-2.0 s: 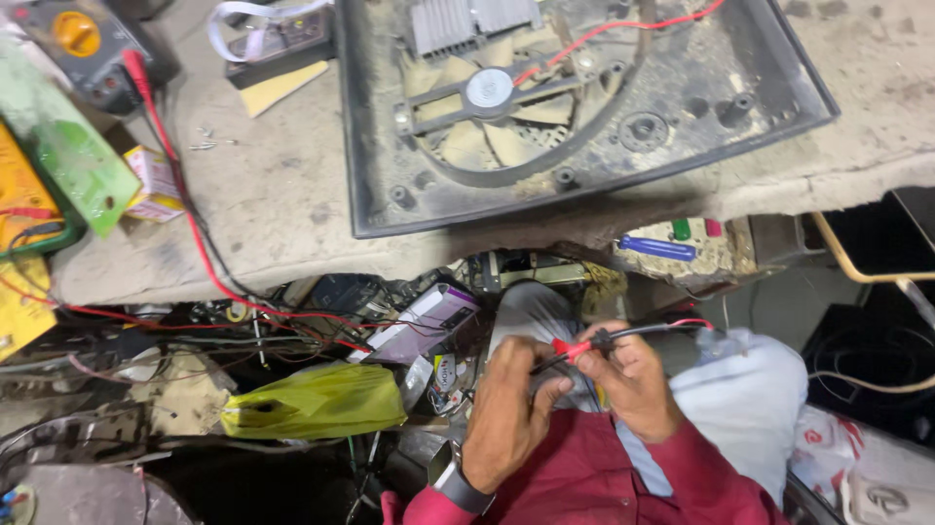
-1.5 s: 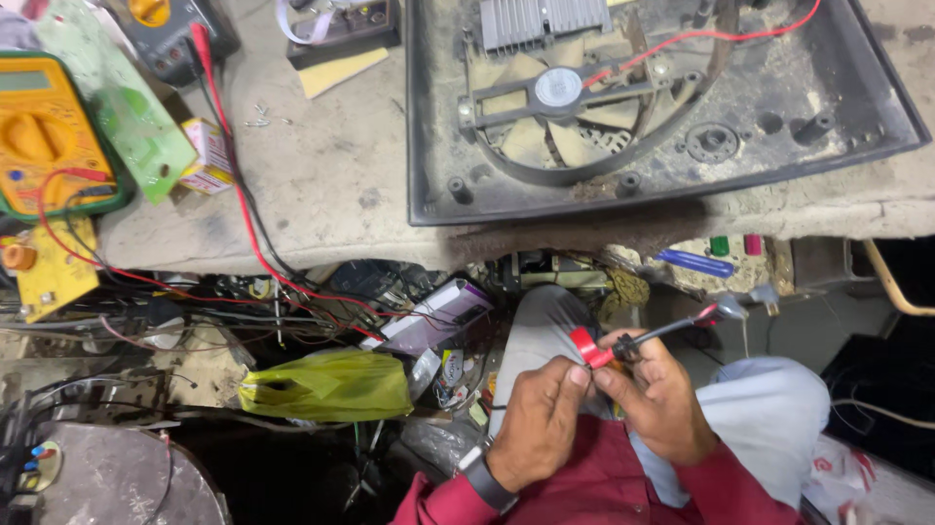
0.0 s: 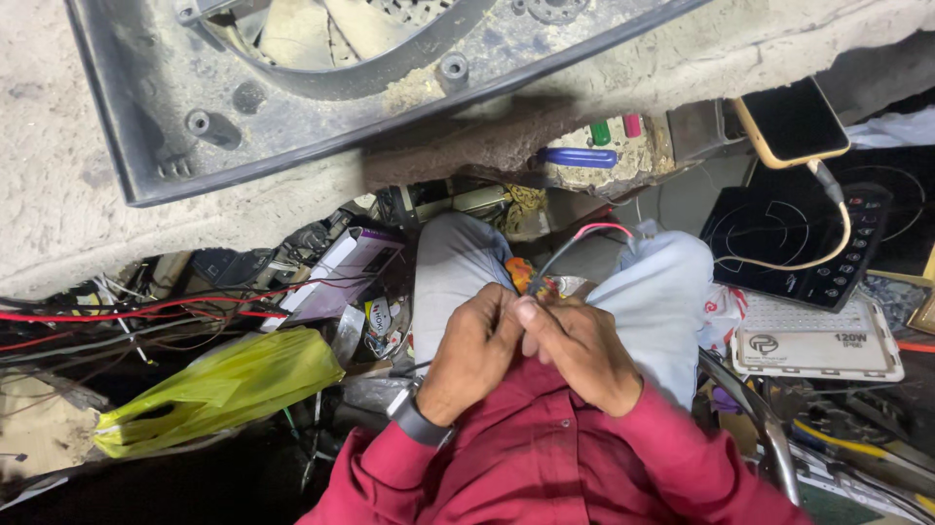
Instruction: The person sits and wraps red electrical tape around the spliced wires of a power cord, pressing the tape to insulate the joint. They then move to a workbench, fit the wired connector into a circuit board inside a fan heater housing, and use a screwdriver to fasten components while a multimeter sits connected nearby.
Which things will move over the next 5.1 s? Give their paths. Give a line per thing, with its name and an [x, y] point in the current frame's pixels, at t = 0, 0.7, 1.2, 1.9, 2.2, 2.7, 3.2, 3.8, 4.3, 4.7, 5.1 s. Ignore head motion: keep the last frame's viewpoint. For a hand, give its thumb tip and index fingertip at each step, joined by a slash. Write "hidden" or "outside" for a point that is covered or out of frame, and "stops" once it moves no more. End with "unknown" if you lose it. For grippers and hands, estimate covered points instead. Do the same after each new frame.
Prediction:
black power cord with spliced wires: [532, 289] [524, 270] [535, 276] [553, 273] [567, 274] [568, 310] [570, 309] [570, 320] [561, 308] [568, 286] [548, 288]
red electrical tape roll: hidden hidden [507, 293] [519, 289] [540, 298] hidden hidden hidden hidden [534, 302] [506, 303]
left hand: [523, 302]/[518, 318] [519, 311]/[511, 296] [514, 318]/[496, 272] [513, 328]/[514, 297] [513, 326]/[524, 291] [557, 319]/[563, 334] [574, 321]/[570, 336] [567, 313]/[565, 338] [529, 352]/[555, 302] [543, 332]/[532, 299] [534, 341]/[489, 294]
right hand: [529, 310]/[537, 347] [521, 305]/[526, 338] [528, 298]/[496, 295] [517, 302]/[532, 263] [573, 317]/[589, 260] [550, 349]/[564, 348] [567, 341]/[572, 371] [577, 356]/[589, 389] [545, 341]/[541, 357] [542, 317]/[537, 297] [523, 320]/[518, 290]

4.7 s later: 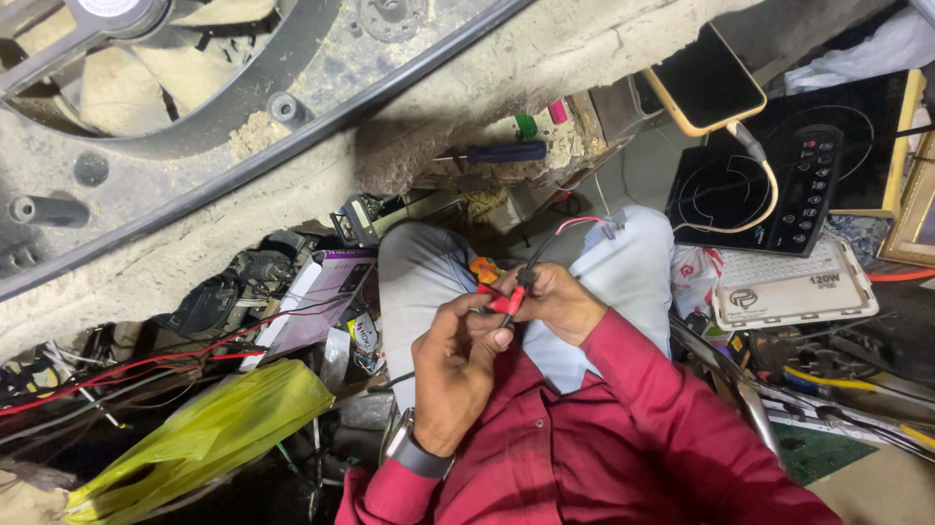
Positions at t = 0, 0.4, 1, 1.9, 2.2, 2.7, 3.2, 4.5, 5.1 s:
black power cord with spliced wires: [524, 279] [507, 283] [500, 275] [482, 285] [488, 281] [499, 277] [471, 275] [508, 308] [518, 309]
red electrical tape roll: [494, 300] [467, 306] [483, 327] hidden hidden [448, 302] [450, 315] hidden [490, 328]
left hand: [505, 330]/[488, 299] [500, 340]/[451, 299] [495, 335]/[486, 296] [471, 294]/[486, 298] [478, 306]/[485, 280] [479, 336]/[459, 254] [484, 328]/[453, 280] [502, 349]/[507, 363] [498, 365]/[514, 399]
right hand: [507, 313]/[499, 294] [488, 319]/[479, 290] [512, 314]/[518, 300] [474, 330]/[494, 359] [494, 323]/[495, 344] [493, 310]/[484, 312] [479, 305]/[479, 281] [508, 358]/[516, 366] [510, 345]/[498, 321]

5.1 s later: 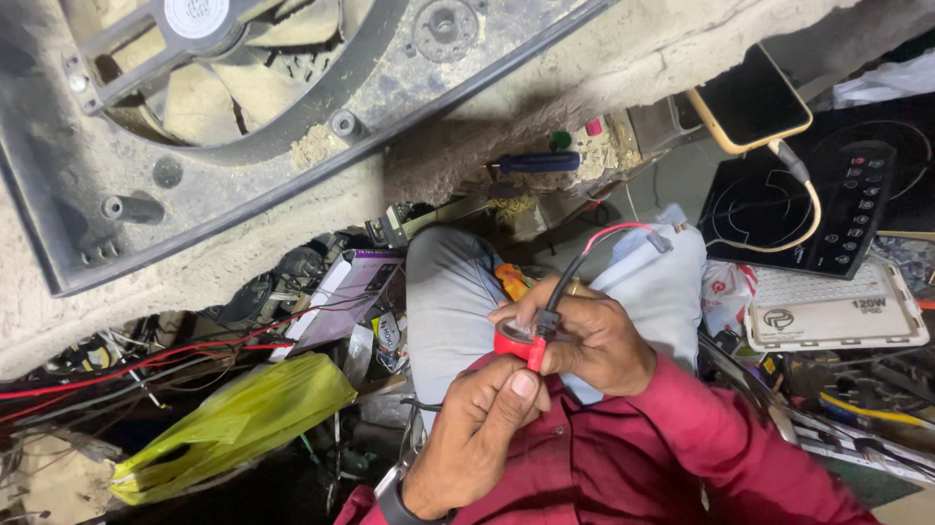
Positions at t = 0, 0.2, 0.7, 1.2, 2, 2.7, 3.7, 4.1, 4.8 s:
black power cord with spliced wires: [545, 322] [542, 316] [521, 313] [509, 313] [563, 363] [559, 333] [558, 339] [565, 343] [546, 341]
red electrical tape roll: [516, 340] [502, 326] [485, 344] [529, 350] [543, 366] [577, 383] [552, 352] [544, 343] [509, 339]
left hand: [524, 378]/[537, 412] [525, 370]/[543, 380] [519, 366]/[524, 355] [524, 360]/[530, 342] [532, 406]/[547, 442] [543, 377]/[561, 376] [532, 357]/[542, 372] [528, 369]/[552, 393] [521, 368]/[544, 386]
right hand: [536, 358]/[524, 333] [541, 344]/[526, 327] [552, 333]/[535, 289] [523, 371]/[545, 363] [562, 407]/[547, 382] [568, 361]/[518, 326] [559, 366]/[568, 391] [567, 372]/[552, 356] [535, 347]/[521, 305]

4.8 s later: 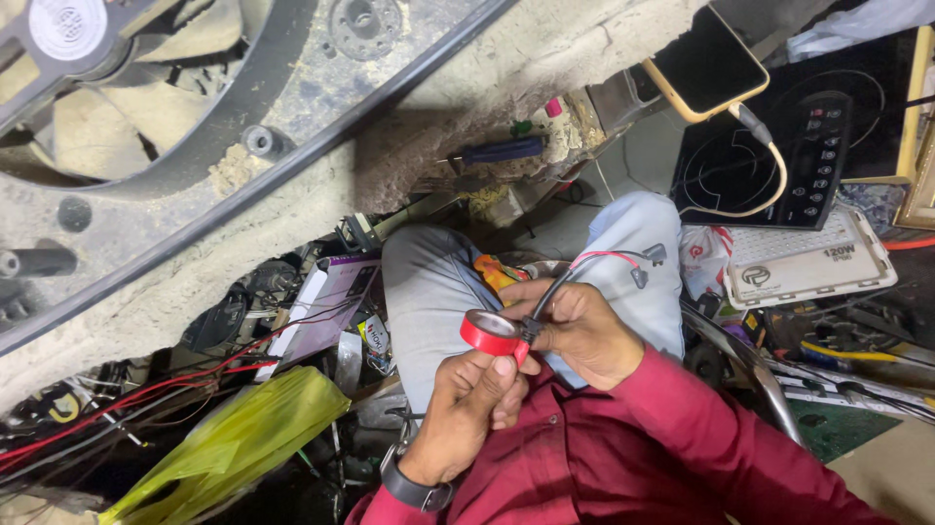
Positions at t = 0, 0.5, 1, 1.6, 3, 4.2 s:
black power cord with spliced wires: [529, 330] [518, 311] [517, 317] [508, 314] [489, 318] [503, 311]
red electrical tape roll: [491, 332] [531, 362] [528, 338] hidden [459, 318] [513, 335]
left hand: [506, 361]/[531, 375] [502, 343]/[511, 327] [511, 330]/[522, 320] [498, 320]/[513, 338] [475, 348]/[452, 294] [496, 320]/[506, 316]
right hand: [519, 337]/[500, 296] [499, 350]/[504, 307] [529, 357]/[538, 353] [520, 347]/[547, 356] [492, 326]/[485, 310] [523, 326]/[529, 341]

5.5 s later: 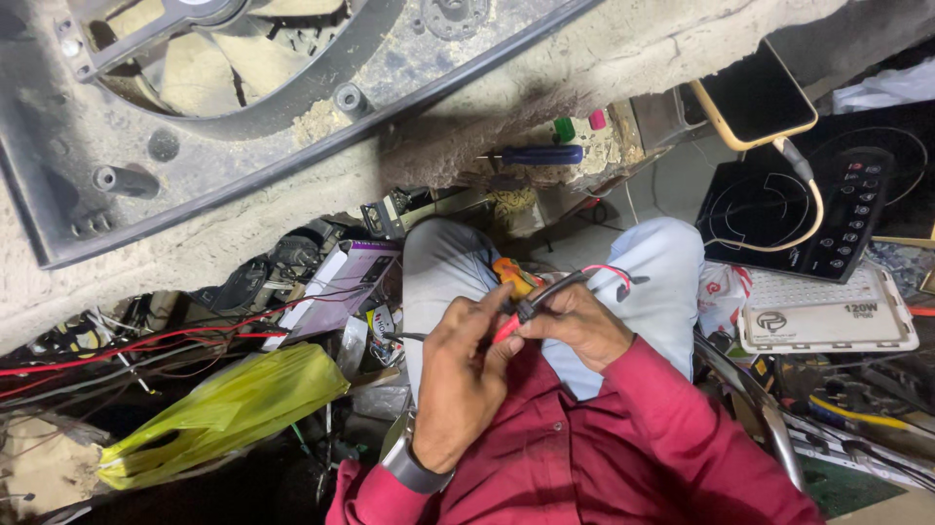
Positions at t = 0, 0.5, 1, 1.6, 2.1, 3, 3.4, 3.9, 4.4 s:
black power cord with spliced wires: [524, 311] [546, 307] [527, 295] [580, 281] [525, 313] [532, 307] [530, 307] [527, 294] [535, 295]
red electrical tape roll: hidden [488, 297] [473, 321] hidden hidden hidden [485, 319] [482, 308] [481, 312]
left hand: [515, 342]/[513, 289] [495, 383]/[528, 304] [485, 333]/[383, 264] [511, 335]/[508, 289] [519, 324]/[526, 319] [502, 361]/[529, 295] [506, 340]/[494, 277] [504, 326]/[452, 277] [505, 331]/[439, 278]
right hand: [525, 327]/[514, 318] [512, 322]/[504, 305] [503, 316]/[498, 303] [510, 333]/[523, 325] [515, 336]/[538, 358] [530, 333]/[530, 332] [515, 321]/[511, 296] [531, 332]/[523, 305] [535, 308]/[524, 299]

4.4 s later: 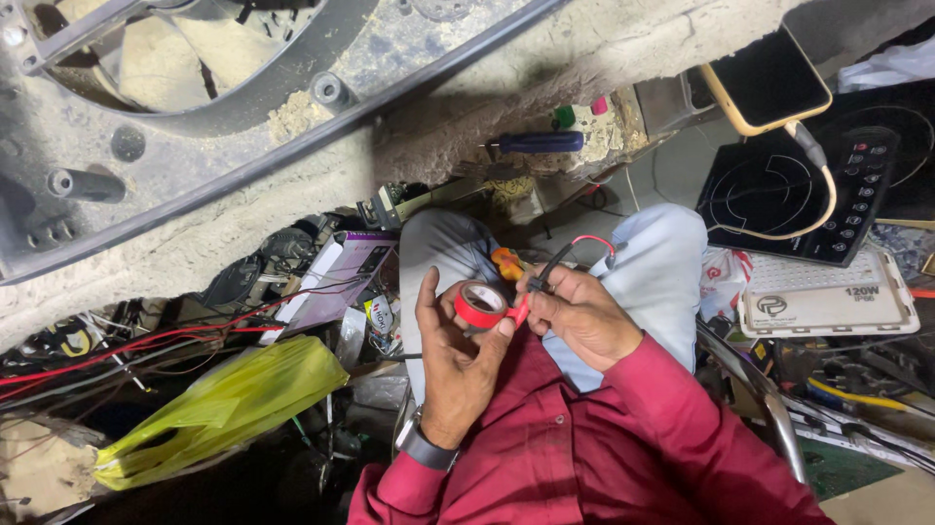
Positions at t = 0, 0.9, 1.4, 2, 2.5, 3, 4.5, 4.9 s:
black power cord with spliced wires: [535, 286] [539, 298] [556, 366] [459, 450] [626, 422] [500, 302] [512, 301] [530, 336]
red electrical tape roll: [479, 305] [549, 351] hidden hidden hidden hidden hidden hidden
left hand: [504, 324]/[435, 271] [528, 322]/[527, 334] [544, 403]/[532, 404] [619, 490]/[599, 466] [623, 443]/[592, 416] [461, 322]/[455, 310] [484, 328]/[483, 295] [491, 363]/[506, 331]
right hand: [535, 299]/[524, 290] [539, 310]/[561, 308] [542, 430]/[553, 437] [636, 461]/[647, 463] [726, 351]/[734, 369] [558, 106]/[578, 87] [529, 320]/[514, 279] [548, 342]/[531, 329]

